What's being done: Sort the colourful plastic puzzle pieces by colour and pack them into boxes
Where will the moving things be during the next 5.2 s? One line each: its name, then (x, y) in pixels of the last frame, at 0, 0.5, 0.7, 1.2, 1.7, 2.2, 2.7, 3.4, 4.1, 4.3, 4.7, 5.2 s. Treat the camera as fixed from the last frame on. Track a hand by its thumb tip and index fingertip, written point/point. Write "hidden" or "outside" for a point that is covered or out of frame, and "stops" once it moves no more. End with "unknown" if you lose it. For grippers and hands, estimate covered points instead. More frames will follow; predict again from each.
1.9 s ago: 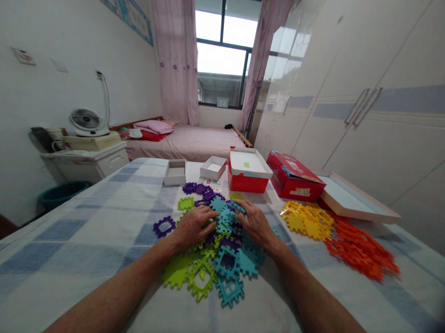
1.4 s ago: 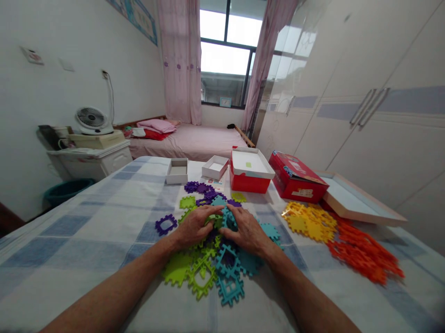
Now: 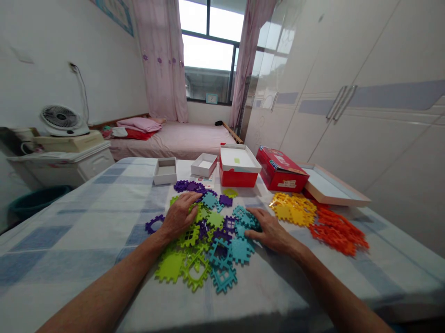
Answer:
bunch of teal puzzle pieces: (247, 219) (253, 225) (254, 224) (299, 245) (320, 258) stops
solid teal puzzle square: (241, 250) (241, 250) (241, 250) (241, 250) (241, 250) (243, 245) (245, 245) (254, 234) (242, 224) (249, 241) (247, 247) (269, 247)
left hand: (196, 206)/(203, 196) (196, 206)/(201, 198) (196, 206)/(201, 198) (196, 207)/(200, 199) (195, 205)/(200, 195) (194, 206)/(197, 188) (194, 206)/(196, 188) (194, 206)/(197, 188) (195, 205)/(198, 189) stops
right hand: (246, 230)/(246, 209) (255, 235)/(247, 217) (255, 232)/(249, 214) (299, 253)/(293, 236) (264, 244)/(256, 227) (245, 259)/(242, 230) (246, 260)/(241, 233) (254, 243)/(251, 224) (242, 231)/(237, 215) (250, 249)/(247, 229) (245, 258)/(244, 236) (274, 254)/(273, 233)

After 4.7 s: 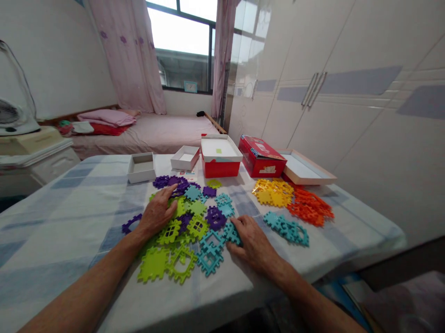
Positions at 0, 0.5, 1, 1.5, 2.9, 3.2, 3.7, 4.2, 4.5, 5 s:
solid teal puzzle square: (232, 233) (252, 231) (252, 228) (254, 227) (254, 227) (254, 227) (254, 227) (254, 227) (254, 227) hidden
teal puzzle frames: (210, 253) (210, 253) (210, 253) (210, 253) (210, 253) (210, 253) (210, 253) (208, 258) (214, 249) (219, 229)
small stack of teal puzzle pieces: (224, 203) (224, 203) (224, 203) (224, 203) (234, 192) (283, 217) (266, 220) (262, 219) (262, 219) hidden
right hand: (230, 244)/(228, 224) (257, 236)/(256, 217) (252, 235)/(246, 225) (229, 221)/(216, 196) (239, 199)/(229, 185) (288, 220)/(279, 204) (277, 228)/(268, 216) (204, 280)/(205, 237) (214, 260)/(209, 234) (219, 238)/(210, 220)

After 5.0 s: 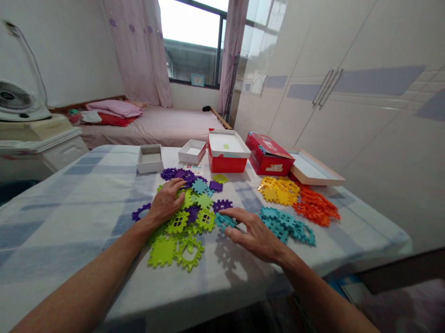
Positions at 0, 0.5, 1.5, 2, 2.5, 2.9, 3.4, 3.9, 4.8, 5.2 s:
teal puzzle frames: (227, 221) (259, 219) hidden hidden hidden hidden hidden hidden hidden hidden
solid teal puzzle square: (200, 187) (200, 187) (213, 185) (209, 191) (209, 191) (210, 189) (270, 177) (283, 215) (288, 213) (270, 234)
left hand: (184, 192)/(187, 183) (184, 192)/(187, 183) (195, 200)/(201, 192) (193, 200)/(193, 203) (192, 199)/(194, 200) (191, 199)/(194, 199) (192, 199)/(194, 199) (193, 200)/(194, 199) (192, 200)/(193, 199) (184, 191)/(188, 189)
right hand: (227, 230)/(218, 213) (255, 225)/(254, 210) (215, 180)/(211, 181) (212, 196)/(204, 187) (214, 195)/(206, 186) (212, 191)/(213, 190) (270, 181)/(268, 181) (285, 217)/(284, 220) (293, 211)/(294, 218) (275, 233)/(269, 223)

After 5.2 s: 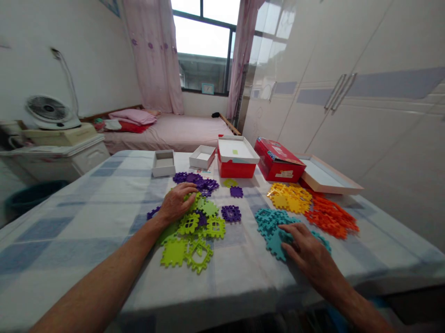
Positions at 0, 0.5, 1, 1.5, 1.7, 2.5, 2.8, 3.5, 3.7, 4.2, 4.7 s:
solid green puzzle square: hidden hidden (219, 202) (221, 232) (212, 226) (193, 222) (202, 218) hidden hidden hidden hidden
left hand: (195, 195)/(198, 193) (165, 183)/(171, 180) (166, 184)/(172, 181) (167, 185)/(173, 183) (167, 185)/(174, 183) (170, 184)/(178, 181) (184, 189)/(190, 186) (174, 256)/(172, 235) (173, 256)/(171, 234) (173, 238)/(177, 230) (179, 239)/(178, 227)
right hand: (285, 241)/(278, 230) (221, 218)/(217, 205) (221, 199)/(218, 198) (225, 236)/(221, 230) (213, 228)/(207, 209) (195, 223)/(196, 216) (204, 218)/(204, 211) (194, 259)/(196, 248) (199, 253)/(201, 240) (184, 255)/(187, 236) (181, 264)/(193, 228)

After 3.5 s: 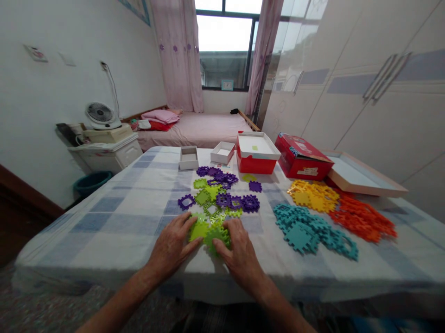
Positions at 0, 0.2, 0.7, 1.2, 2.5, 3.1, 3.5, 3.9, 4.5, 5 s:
bunch of green puzzle pieces: (210, 233) (210, 231) (208, 229) (209, 227) (254, 236) (251, 236) (252, 237) (261, 233) (255, 230) (255, 230)
green window puzzle piece: (248, 179) (248, 179) (248, 179) (248, 179) (248, 179) (248, 179) (248, 179) (248, 179) (245, 177) (249, 194)
left hand: (200, 236)/(197, 219) (199, 236)/(197, 219) (199, 221)/(202, 215) (205, 221)/(203, 213) (225, 237)/(227, 224) (240, 240)/(241, 226) (261, 277)/(255, 221) (260, 263)/(256, 212) (240, 209)/(245, 197) (229, 196)/(235, 190)
right hand: (217, 240)/(219, 232) (222, 235)/(223, 225) (208, 236)/(211, 221) (206, 243)/(216, 214) (255, 232)/(257, 218) (258, 235)/(258, 221) (254, 222)/(250, 212) (261, 194)/(260, 186) (246, 181)/(249, 177) (251, 198)/(248, 188)

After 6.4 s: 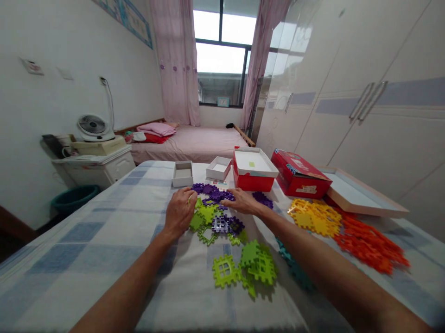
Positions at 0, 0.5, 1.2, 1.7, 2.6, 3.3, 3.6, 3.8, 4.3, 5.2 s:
purple puzzle piece: (223, 197) (222, 197) (223, 202) (242, 194) (252, 197) (252, 197) hidden hidden hidden hidden
bunch of purple puzzle pieces: (204, 189) (204, 189) (204, 189) (204, 189) (204, 189) (204, 189) (208, 183) (200, 188) (199, 186) (253, 187)
left hand: (195, 195)/(198, 197) (189, 201)/(192, 206) stops
right hand: (222, 202)/(226, 192) (225, 200)/(228, 189) (223, 205)/(224, 200) (245, 193)/(246, 197) (215, 197)/(216, 199) (209, 194)/(211, 188) (207, 186)/(205, 186) (199, 188)/(199, 188) (199, 191)/(199, 185) (251, 189)/(251, 184)

